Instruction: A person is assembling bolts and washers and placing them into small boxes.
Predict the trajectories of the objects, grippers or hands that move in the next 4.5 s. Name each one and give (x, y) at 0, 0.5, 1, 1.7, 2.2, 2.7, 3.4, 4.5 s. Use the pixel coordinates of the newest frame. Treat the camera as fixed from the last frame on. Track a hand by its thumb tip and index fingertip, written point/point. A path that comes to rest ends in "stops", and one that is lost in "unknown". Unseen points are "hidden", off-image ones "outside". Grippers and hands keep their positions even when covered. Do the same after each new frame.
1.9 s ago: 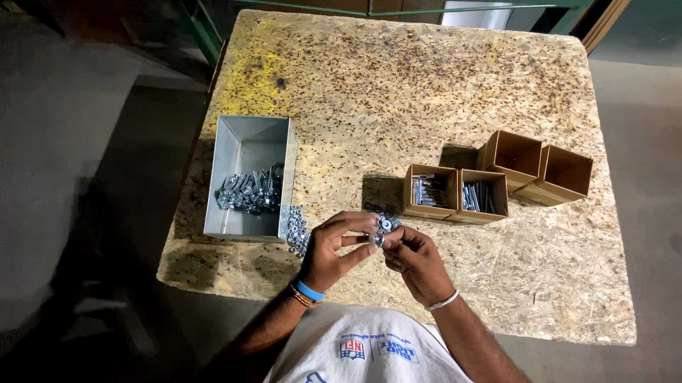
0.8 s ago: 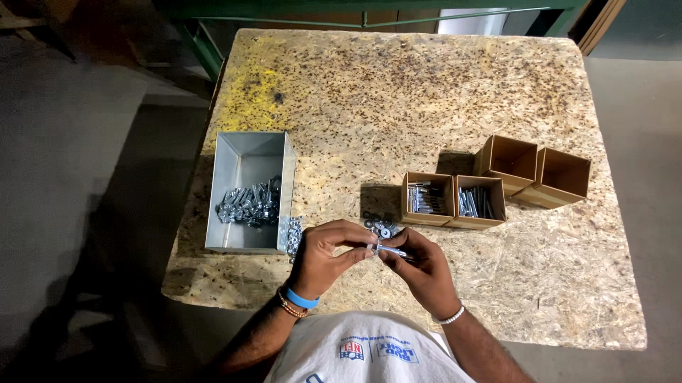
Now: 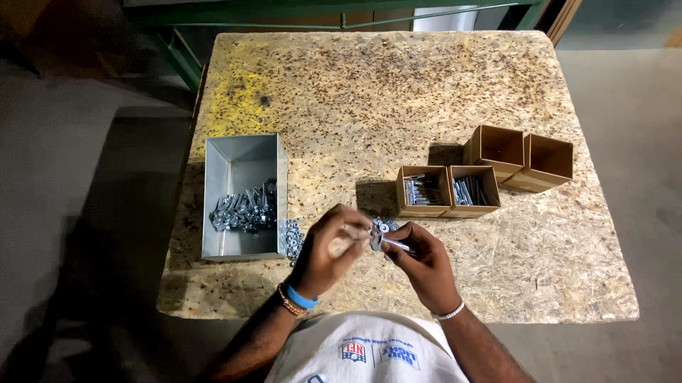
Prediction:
steel anchor bolt with washer and nut: (390, 243) (356, 250) (272, 203) (255, 192) hidden hidden hidden hidden
steel bolt: hidden hidden hidden hidden hidden (487, 174) (434, 231) (423, 267)
steel sleeve: hidden hidden hidden hidden hidden hidden (390, 233) (423, 267)
left hand: (364, 241)/(374, 232) (338, 242)/(338, 254) (257, 209)/(256, 215) (275, 215)/(280, 216) (405, 202)/(406, 202) (417, 197)/(420, 183) (408, 235)/(410, 223) (373, 244)/(374, 239)
right hand: (381, 243)/(386, 241) (345, 253)/(350, 242) (339, 218)/(341, 217) (465, 191)/(467, 186) (464, 185)/(469, 191) (493, 180)/(489, 180) (415, 235)/(420, 230) (418, 260)/(423, 262)

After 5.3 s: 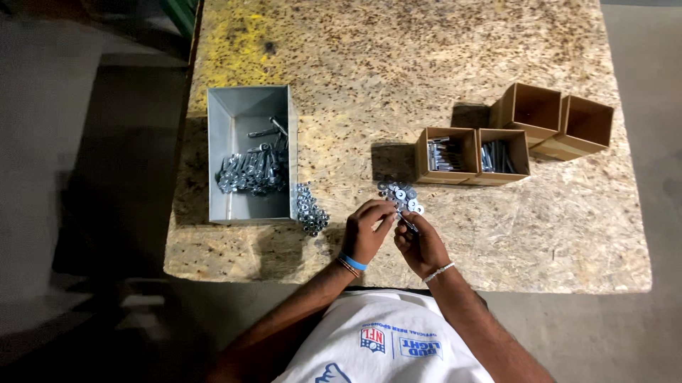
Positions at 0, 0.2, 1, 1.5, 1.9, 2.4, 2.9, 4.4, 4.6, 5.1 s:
steel bolt: (407, 222) (403, 223) (412, 199) (429, 189) (458, 183) (483, 181) (481, 188) hidden hidden hidden
steel sleeve: (408, 223) (404, 224) (414, 202) (434, 197) (454, 192) (482, 184) hidden hidden hidden hidden
steel washer: (395, 211) (398, 207) (407, 192) (426, 183) (451, 180) (464, 177) (465, 187) hidden hidden hidden
steel hex nut: hidden hidden hidden hidden (449, 175) (474, 176) (482, 187) hidden hidden hidden
left hand: (392, 212)/(395, 210) (390, 218)/(393, 214) (330, 224)/(327, 225) (344, 186)/(341, 187) (447, 177)/(452, 162) (471, 178)/(475, 164) (482, 192)/(486, 176) (259, 172)/(262, 163) (270, 174)/(270, 169) (411, 162)/(416, 160)
right hand: (401, 214)/(404, 218) (398, 214)/(399, 216) (413, 194)/(414, 195) (434, 185)/(433, 187) (460, 185)/(457, 180) (471, 184)/(468, 179) (475, 188)/(472, 188) (471, 162)/(473, 155) (519, 154)/(524, 150) (477, 161)/(485, 161)

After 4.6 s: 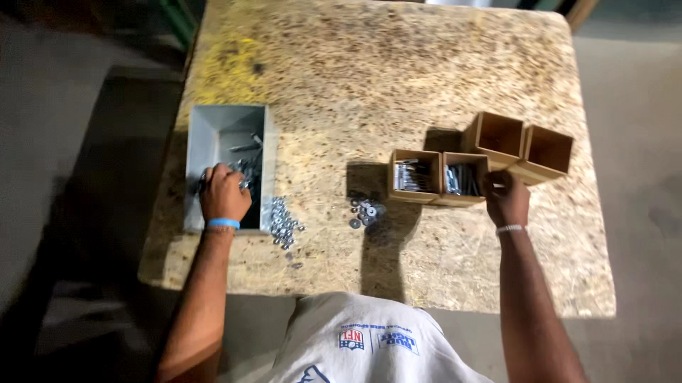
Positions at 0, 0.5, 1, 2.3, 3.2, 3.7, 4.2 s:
steel bolt: hidden hidden hidden (440, 217) (422, 235) (386, 231) (382, 230)
steel sleeve: hidden hidden hidden (399, 211) (422, 235) (387, 232) (384, 231)
steel washer: hidden hidden hidden hidden (357, 223) (376, 226) (377, 225)
left hand: (242, 186)/(243, 182) (377, 180)/(381, 178) (418, 191)/(415, 181) (413, 215)/(412, 205) (360, 228)/(353, 221) (373, 225)/(372, 222) (305, 229)/(305, 226)
right hand: (481, 176)/(487, 173) (449, 182)/(457, 183) (443, 175)/(442, 175) (436, 217)/(439, 212) (419, 229)/(419, 232) (380, 225)/(383, 227) (383, 225)/(384, 225)

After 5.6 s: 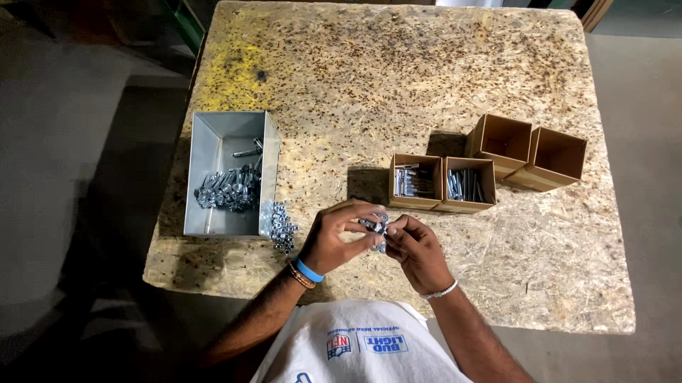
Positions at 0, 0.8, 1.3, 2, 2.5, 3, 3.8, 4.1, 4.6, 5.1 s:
steel bolt: (390, 231) (390, 224) (383, 230) (354, 242) hidden hidden hidden hidden hidden hidden
steel washer: (385, 229) (380, 229) (377, 230) (348, 242) hidden hidden hidden hidden hidden hidden
steel bolt: hidden hidden hidden hidden hidden hidden (492, 209) (488, 211) (495, 218) (486, 227)
left hand: (382, 238)/(385, 216) (379, 224)/(381, 217) (372, 224)/(370, 233) (344, 239)/(348, 232) (238, 188)/(234, 187) (370, 180)/(370, 183) (417, 193)/(415, 188) (418, 188)/(414, 185) (429, 194)/(429, 183) (431, 170)/(430, 168)
right hand: (388, 230)/(387, 232) (388, 227)/(388, 228) (382, 235)/(384, 235) (354, 237)/(354, 242) (485, 174)/(488, 169) (453, 177)/(454, 176) (499, 206)/(486, 206) (490, 214)/(492, 210) (499, 223)/(499, 217) (491, 233)/(491, 229)

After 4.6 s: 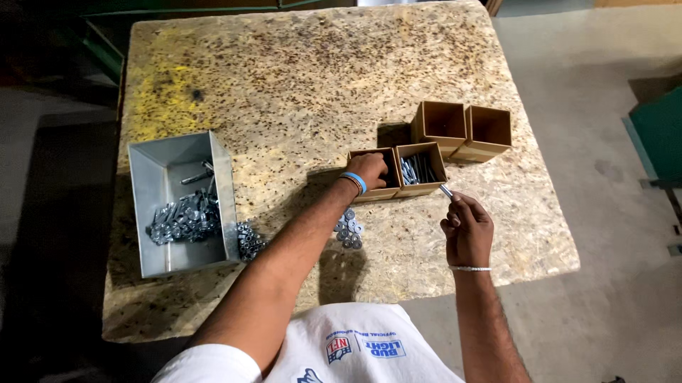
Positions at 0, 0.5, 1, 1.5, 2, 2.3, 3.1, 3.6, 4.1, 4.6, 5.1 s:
steel bolt: (450, 195) (443, 205) (372, 225) (339, 250) (376, 243) (365, 242) (338, 245) (346, 242) (339, 240) (339, 242) (332, 240)
steel sleeve: hidden (378, 171) (321, 232) (332, 250) (376, 243) (366, 243) (341, 246) (349, 244) hidden hidden hidden
steel washer: hidden hidden hidden hidden (325, 231) (326, 231) (324, 240) (337, 236) (335, 240) stops
left hand: (387, 184)/(385, 174) (385, 162)/(384, 160) (340, 232)/(338, 216) (342, 254)/(346, 229) (329, 239)/(321, 234) (327, 235)/(322, 230) (318, 249)/(323, 240) (266, 248)/(264, 246) (324, 247)/(324, 233) (321, 253)/(326, 236) (308, 247)/(318, 239)
right hand: (454, 198)/(453, 193) (449, 208)/(448, 205) (368, 226)/(369, 223) (346, 241)/(336, 242) (376, 239)/(374, 241) (366, 239)/(364, 239) (330, 240)/(332, 246) (343, 236)/(346, 243) (342, 240)/(340, 242) (339, 242)/(339, 246) (333, 240)/(333, 243)

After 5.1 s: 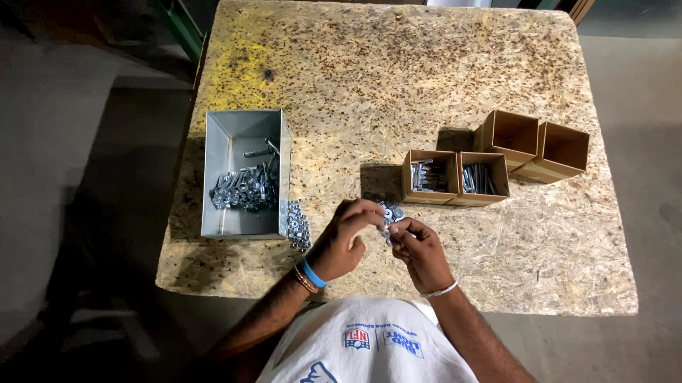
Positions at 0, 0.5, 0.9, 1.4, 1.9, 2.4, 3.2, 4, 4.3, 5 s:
steel bolt: (391, 229) (369, 236) (345, 221) (302, 205) hidden hidden hidden hidden hidden hidden
steel sleeve: hidden (374, 237) (352, 221) hidden hidden hidden hidden hidden hidden hidden
steel washer: (387, 228) (362, 233) (332, 222) hidden hidden hidden hidden hidden hidden hidden
steel sleeve: hidden hidden hidden hidden hidden hidden (429, 160) (407, 188) (406, 202) (411, 220)
steel bolt: hidden hidden hidden hidden hidden hidden hidden (472, 174) (445, 204) (434, 220)
left hand: (368, 231)/(380, 225) (356, 232)/(351, 235) (324, 220)/(325, 235) (303, 206)/(306, 197) (313, 170)/(319, 166) (424, 186)/(423, 174) (419, 163)/(428, 158) (393, 190)/(392, 183) (395, 206)/(393, 198) (405, 223)/(405, 213)
right hand: (390, 230)/(389, 232) (373, 231)/(374, 239) (336, 221)/(340, 227) (370, 202)/(372, 195) (474, 182)/(474, 184) (474, 179)/(473, 181) (479, 176)/(482, 178) (488, 176)/(479, 176) (450, 202)/(450, 204) (444, 215)/(434, 221)

